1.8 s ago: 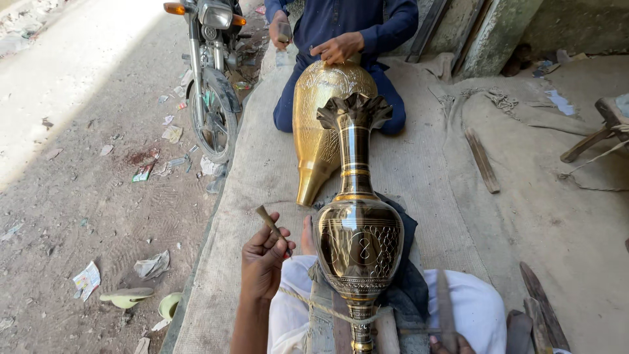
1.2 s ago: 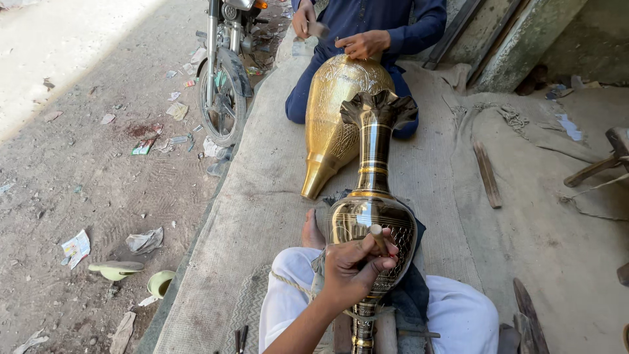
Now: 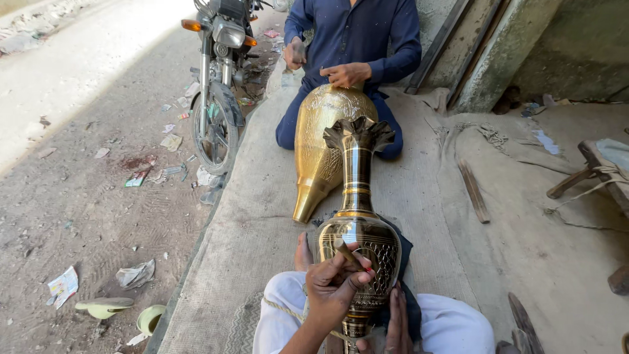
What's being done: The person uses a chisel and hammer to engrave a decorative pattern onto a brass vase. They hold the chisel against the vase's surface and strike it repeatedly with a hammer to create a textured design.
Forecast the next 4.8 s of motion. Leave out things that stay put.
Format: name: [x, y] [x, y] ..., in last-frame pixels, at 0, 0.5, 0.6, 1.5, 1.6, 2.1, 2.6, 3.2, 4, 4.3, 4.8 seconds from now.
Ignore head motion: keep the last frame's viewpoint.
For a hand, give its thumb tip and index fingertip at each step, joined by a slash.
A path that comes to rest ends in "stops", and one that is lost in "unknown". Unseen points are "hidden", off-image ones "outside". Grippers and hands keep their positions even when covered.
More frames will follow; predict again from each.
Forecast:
small wooden-handled chisel: [350, 257] [349, 256] [349, 256] [321, 232] [323, 229] [372, 227] [393, 244] [381, 241] [341, 247] [337, 255] [353, 247]
flat wooden mallet stick: hidden hidden hidden hidden outside outside [435, 262] [471, 207] [389, 177] [383, 211] [400, 197]
left hand: [366, 274]/[358, 243] [366, 275]/[356, 244] [366, 275]/[356, 244] [337, 255]/[329, 222] [334, 250]/[327, 219] [373, 251]/[375, 211] [378, 259]/[400, 236] [367, 257]/[382, 231] [349, 257]/[342, 231] [351, 261]/[334, 237] [357, 258]/[350, 233]
right hand: [366, 339]/[400, 293] [363, 337]/[400, 293] [366, 332]/[401, 290] [560, 321]/[530, 265] [449, 310]/[450, 307] outside [455, 298]/[461, 274] [468, 260]/[474, 237] [458, 214]/[432, 188] [447, 208]/[413, 187] [470, 217]/[442, 195]

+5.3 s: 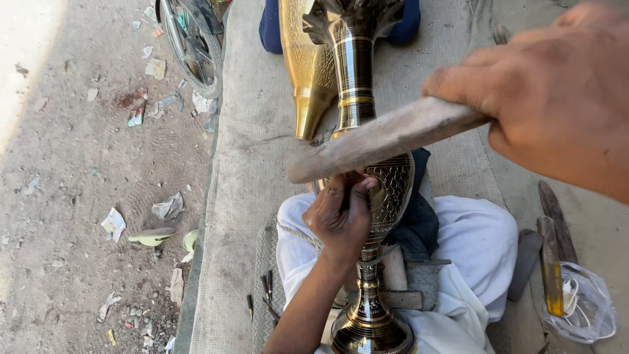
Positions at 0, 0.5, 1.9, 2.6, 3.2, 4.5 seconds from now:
small wooden-handled chisel: [352, 177] [369, 163] [428, 209] [287, 141] [356, 124] [419, 145]
flat wooden mallet stick: [398, 138] [438, 101] [476, 225] [431, 180] [424, 141] [550, 139]
left hand: [362, 177]/[338, 155] [366, 177]/[368, 150] [399, 203]/[424, 203] [296, 141]/[286, 126] [368, 148]/[345, 106] [394, 167]/[426, 136]
right hand: [495, 112]/[438, 94] [528, 130]/[486, 103] [463, 233]/[480, 225] [400, 217]/[412, 211] [460, 168]/[466, 156] [485, 189]/[498, 179]

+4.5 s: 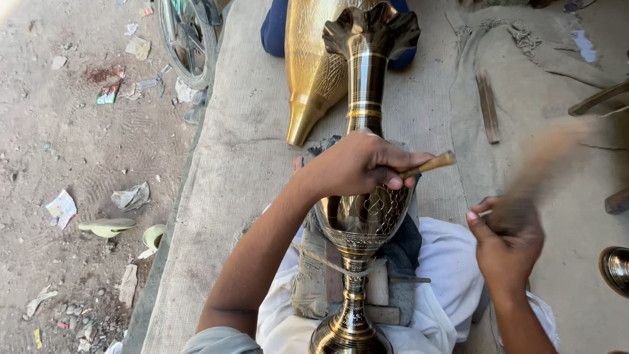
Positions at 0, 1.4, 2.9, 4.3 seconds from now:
small wooden-handled chisel: [425, 166] [341, 149] [369, 138] [367, 144]
flat wooden mallet stick: [536, 177] [403, 54] [475, 187] [446, 91]
left hand: [398, 184]/[433, 159] [356, 166]/[343, 140] [375, 166]/[377, 129] [363, 164]/[368, 135]
right hand: [469, 216]/[482, 208] [489, 104]/[464, 76] [463, 225]/[476, 204] [486, 121]/[471, 89]

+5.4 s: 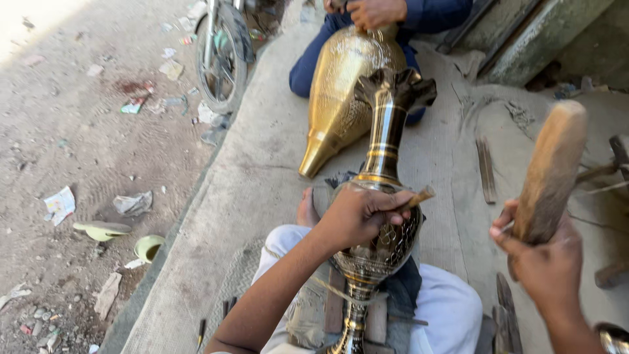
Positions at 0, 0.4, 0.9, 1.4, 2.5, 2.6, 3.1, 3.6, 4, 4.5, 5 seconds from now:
small wooden-handled chisel: [413, 202] [420, 220] [394, 187] [377, 196] [390, 200] [399, 204] [426, 246] [383, 198] [388, 198] [368, 204] [366, 215]
flat wooden mallet stick: [546, 177] [561, 258] [458, 209] [488, 124] [473, 174] [489, 182] [561, 305] [461, 247] [474, 167] [445, 181] [444, 149]
left hand: [388, 215]/[415, 196] [391, 224]/[424, 213] [387, 210]/[396, 180] [376, 211]/[380, 186] [380, 217]/[391, 195] [380, 222]/[398, 200] [398, 244]/[430, 241] [383, 217]/[385, 187] [375, 216]/[388, 192] [369, 223]/[366, 199] [370, 228]/[364, 204]
right hand: [491, 231]/[500, 212] [484, 255]/[499, 254] [477, 238]/[482, 212] [483, 184]/[480, 157] [509, 214]/[493, 186] [510, 218]/[505, 189] [487, 281]/[490, 289] [479, 279]/[483, 261] [493, 206]/[497, 176] [528, 195]/[485, 172] [496, 189]/[473, 167]

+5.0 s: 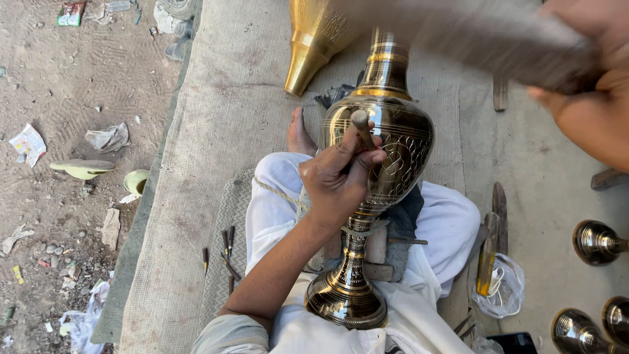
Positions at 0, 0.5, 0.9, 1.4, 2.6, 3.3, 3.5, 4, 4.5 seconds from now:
small wooden-handled chisel: [365, 134] [412, 139] [434, 161] [423, 142] [354, 147] [397, 148] [403, 158] [421, 193] [411, 204]
flat wooden mallet stick: [472, 34] [534, 128] [502, 182] [505, 183] [439, 85] [518, 124] [481, 157] [533, 254] [499, 286]
left hand: [369, 149]/[362, 120] [382, 158]/[413, 129] [385, 171]/[425, 157] [389, 160]/[432, 142] [368, 156]/[355, 126] [374, 161]/[397, 144] [373, 169]/[406, 147] [381, 187]/[422, 183] [376, 193]/[406, 197]
right hand: [535, 89]/[511, 59] [533, 160]/[552, 142] [506, 205]/[522, 188] [469, 217]/[485, 206] [512, 92]/[488, 36] [524, 164]/[547, 142] [519, 188]/[523, 160] [479, 224]/[506, 219] [460, 228]/[484, 231]

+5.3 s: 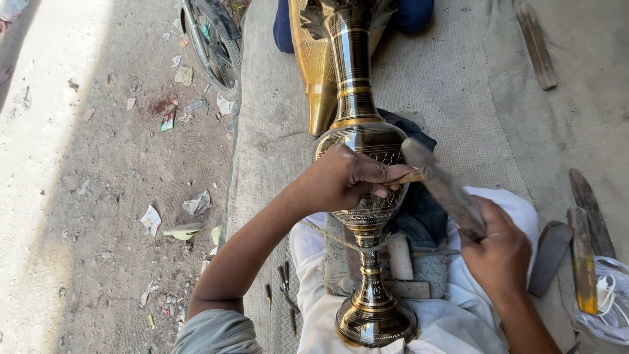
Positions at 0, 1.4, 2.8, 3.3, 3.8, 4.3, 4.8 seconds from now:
small wooden-handled chisel: [405, 178] [359, 172] [382, 169] [350, 170] [390, 170] [423, 168] [376, 160]
flat wooden mallet stick: [444, 190] [421, 135] [452, 162] [444, 65] [461, 156] [514, 163] [458, 147]
left hand: [377, 189]/[406, 175] [362, 178]/[361, 158] [363, 182]/[389, 154] [361, 179]/[347, 156] [375, 184]/[386, 160] [394, 181]/[423, 162] [366, 179]/[376, 153]
right hand: [457, 227]/[471, 200] [507, 140]/[465, 109] [501, 181]/[501, 152] [494, 130]/[467, 86] [511, 171]/[510, 148] [464, 212]/[483, 184] [515, 173]/[498, 143]

